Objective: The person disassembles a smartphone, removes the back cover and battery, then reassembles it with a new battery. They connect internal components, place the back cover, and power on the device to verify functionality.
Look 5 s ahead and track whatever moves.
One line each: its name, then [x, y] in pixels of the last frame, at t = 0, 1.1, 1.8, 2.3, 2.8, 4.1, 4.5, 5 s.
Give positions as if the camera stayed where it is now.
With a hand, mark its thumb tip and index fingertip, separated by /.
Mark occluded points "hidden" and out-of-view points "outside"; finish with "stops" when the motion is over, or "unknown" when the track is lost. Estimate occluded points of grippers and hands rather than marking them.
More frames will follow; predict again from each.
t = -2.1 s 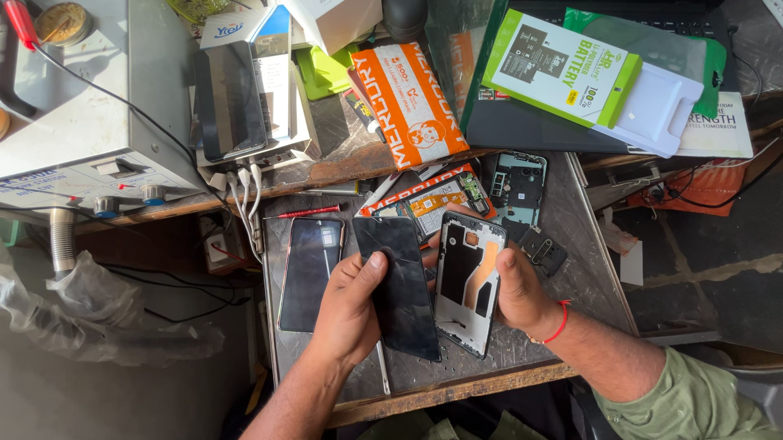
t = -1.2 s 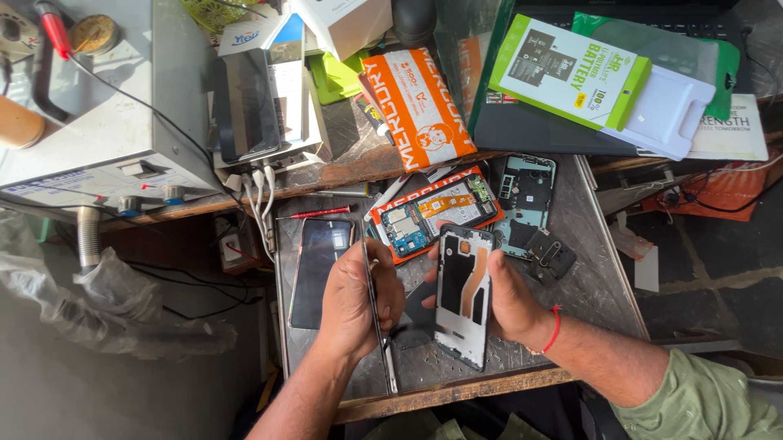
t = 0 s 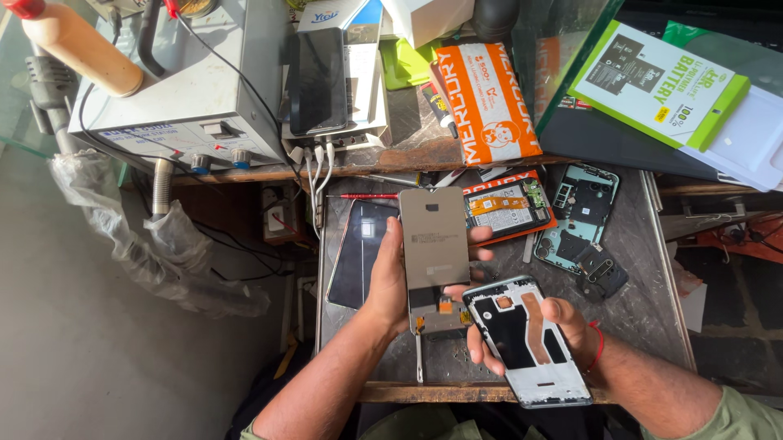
phone display panel: [434, 257] [506, 195] [504, 208] [479, 217] [448, 232] [463, 292] [439, 337] [438, 337]
opened phone frame with motherboard: [526, 342] [541, 319] [563, 313] [552, 319] [554, 331] [514, 301] [495, 314] [491, 315]
orange flex ribbon cable: hidden hidden hidden hidden hidden [520, 321] [501, 334] [499, 333]
left hand: [387, 216]/[459, 205] [437, 237]/[442, 224] [435, 254]/[455, 233] [434, 247]/[446, 224] [427, 236]/[436, 231] [450, 289]/[464, 294] [439, 323]/[458, 313] [435, 324]/[450, 334]
right hand: [550, 299]/[454, 298] [586, 290]/[486, 249] [623, 280]/[497, 261] [594, 282]/[480, 269] [584, 298]/[478, 270] [538, 295]/[562, 233] [515, 305]/[542, 242] [509, 311]/[531, 253]

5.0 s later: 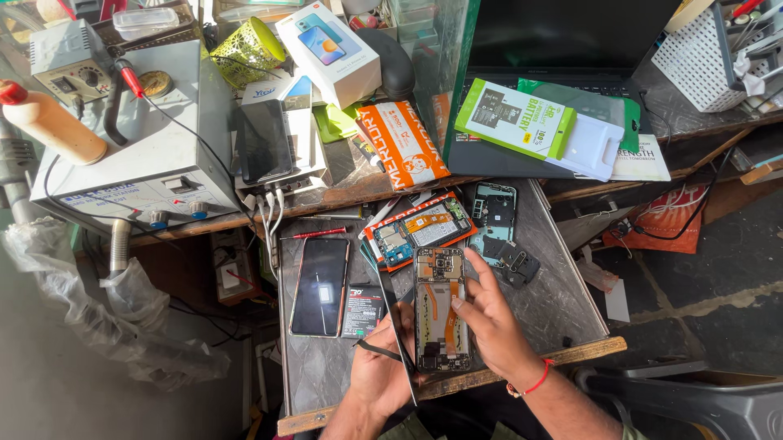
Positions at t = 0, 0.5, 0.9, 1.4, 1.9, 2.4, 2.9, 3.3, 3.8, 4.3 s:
phone display panel: [396, 330] [419, 300] [388, 226] [382, 142] [394, 138] [413, 136] stops
opened phone frame with motherboard: [442, 309] [499, 293] [501, 303] [502, 311] [515, 311] [494, 319] [487, 327] [490, 328] [490, 331] [569, 295]
orange flex ribbon cable: [451, 324] [507, 305] [508, 316] [509, 324] [522, 322] [498, 326] [492, 337] [495, 336] [493, 336] [489, 326]
left hand: [392, 318]/[406, 326] [409, 294]/[426, 285] [372, 227]/[380, 223] [373, 142]/[365, 141] [376, 141]/[360, 129] [482, 294]/[482, 286] [485, 304]/[491, 292] [482, 303]/[484, 295] [475, 311]/[476, 304] [467, 309]/[470, 302]
right hand: [455, 302]/[463, 251] [519, 277]/[515, 252] [526, 288]/[520, 264] [520, 294]/[513, 267] [529, 292]/[508, 269] [515, 297]/[487, 275] [506, 309]/[473, 290] [503, 306]/[471, 282] [504, 309]/[468, 297] [607, 280]/[567, 256]

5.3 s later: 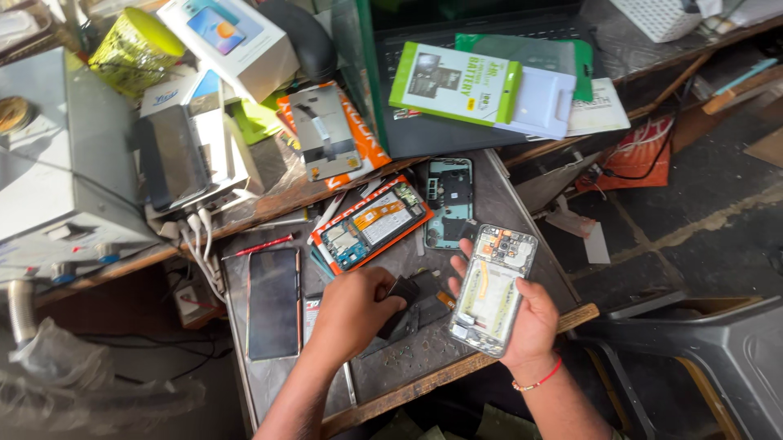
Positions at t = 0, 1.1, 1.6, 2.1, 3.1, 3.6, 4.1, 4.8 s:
opened phone frame with motherboard: [493, 290] [486, 290] [462, 292] [460, 292] [449, 290] [432, 290] [432, 297] [446, 300]
black phone battery with orange label: [398, 306] [462, 290] [454, 301] [454, 304] [444, 302] [432, 308] [433, 315] [444, 316]
left hand: [402, 305]/[387, 293] [459, 315]/[452, 297] [438, 304]/[431, 264] [431, 299]/[431, 277] [425, 293]/[416, 279] [418, 275]/[413, 259] [425, 280]/[422, 271] [437, 296]/[430, 267]
right hand: [523, 278]/[481, 236] [535, 306]/[491, 249] [514, 269]/[456, 240] [509, 263]/[449, 248] [486, 264]/[441, 255] [433, 285]/[427, 253] [438, 289]/[427, 262] [456, 283]/[445, 262]

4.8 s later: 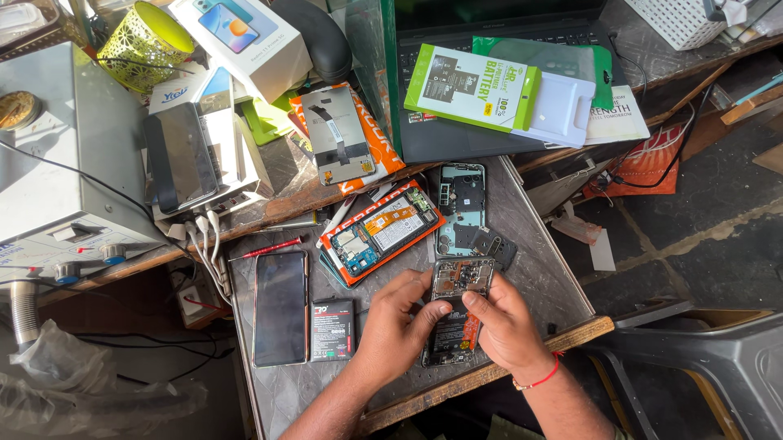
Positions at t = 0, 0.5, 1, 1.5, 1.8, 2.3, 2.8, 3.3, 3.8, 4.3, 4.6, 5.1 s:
phone display panel: [336, 134] [336, 134] [336, 134] [340, 143] [337, 141] [346, 154] [413, 336] [451, 370] [453, 374] stops
black phone battery with orange label: [454, 328] [464, 332] [458, 323] [461, 329] [460, 329] [462, 325] [458, 329] [437, 316] [447, 319] [445, 318] [441, 314] [445, 318]
left hand: [448, 307]/[441, 277] [455, 314]/[444, 278] [309, 196]/[308, 165] [311, 180]/[323, 153] [309, 173]/[322, 149] [323, 185]/[324, 168] [394, 313]/[402, 284] [439, 363]/[429, 359] [438, 372]/[432, 366] [443, 372]/[434, 364] [436, 367]/[421, 364] [441, 372]/[438, 362]
right hand: [467, 293]/[455, 271] [472, 293]/[459, 272] [475, 279]/[460, 263] [478, 287]/[463, 272] [475, 288]/[461, 272] [476, 285]/[462, 265] [470, 294]/[451, 266] [457, 312]/[437, 287] [459, 297]/[444, 282] [458, 297]/[444, 285] [450, 309]/[443, 291] [452, 301]/[444, 295]

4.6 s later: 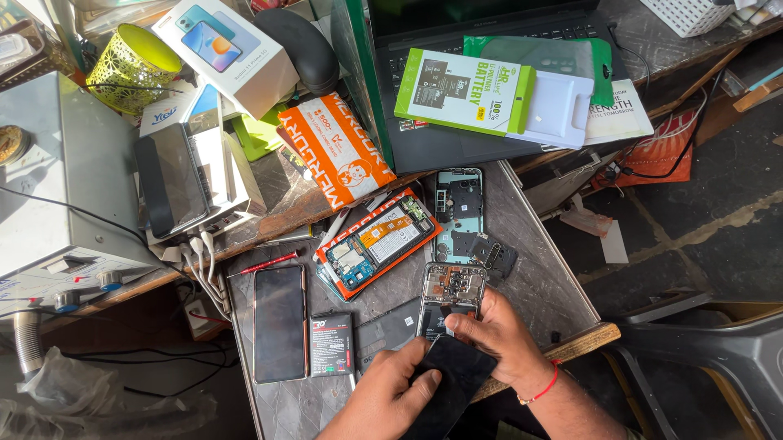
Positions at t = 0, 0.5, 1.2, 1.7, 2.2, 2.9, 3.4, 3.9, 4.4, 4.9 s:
opened phone frame with motherboard: [448, 313] [453, 317] [461, 314] [465, 315] [461, 319] [465, 315] [465, 320] [467, 318] [465, 320] [460, 315]
black phone battery with orange label: [440, 324] [445, 328] [455, 328] stops
left hand: [436, 380]/[422, 376] [441, 384]/[439, 373] [435, 383]/[442, 374] [433, 381]/[438, 375] [445, 386]/[444, 376] [437, 383]/[429, 377] [443, 384]/[438, 370] [444, 387]/[443, 377] [447, 383]/[441, 381] [440, 380]/[432, 378]
right hand: [449, 320]/[442, 300] [451, 310]/[443, 304] [463, 305]/[455, 289] [467, 306]/[458, 290] [462, 310]/[453, 296] [467, 307]/[459, 290] [464, 312]/[457, 297] [468, 310]/[459, 291] [466, 309]/[457, 292] [467, 305]/[455, 285]

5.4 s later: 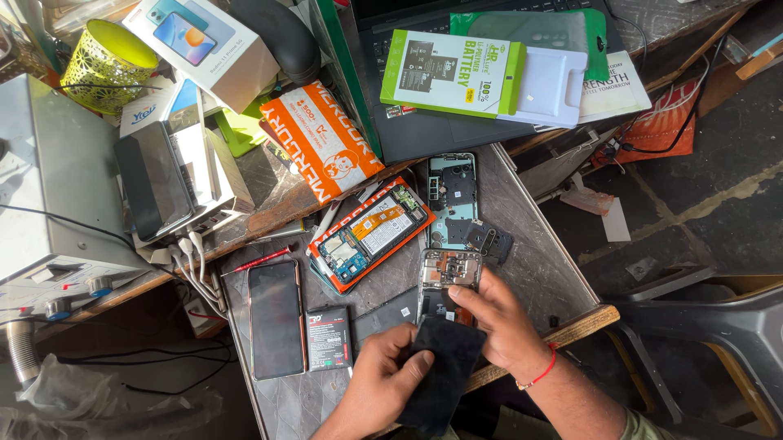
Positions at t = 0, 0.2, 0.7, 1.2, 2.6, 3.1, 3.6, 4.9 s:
phone display panel: [442, 373] [430, 358] [428, 332] [459, 315] stops
opened phone frame with motherboard: [449, 296] [439, 286] [433, 263] [426, 310] stops
black phone battery with orange label: [445, 308] [436, 295] [432, 311] [428, 327] stops
left hand: [431, 357]/[432, 358] [417, 341]/[422, 341] [417, 313]/[410, 286] [421, 305]/[412, 277] [427, 310]/[422, 287] stops
right hand: [454, 291]/[444, 270] [461, 287]/[442, 252] [448, 296]/[427, 279] [479, 265]/[466, 259] stops

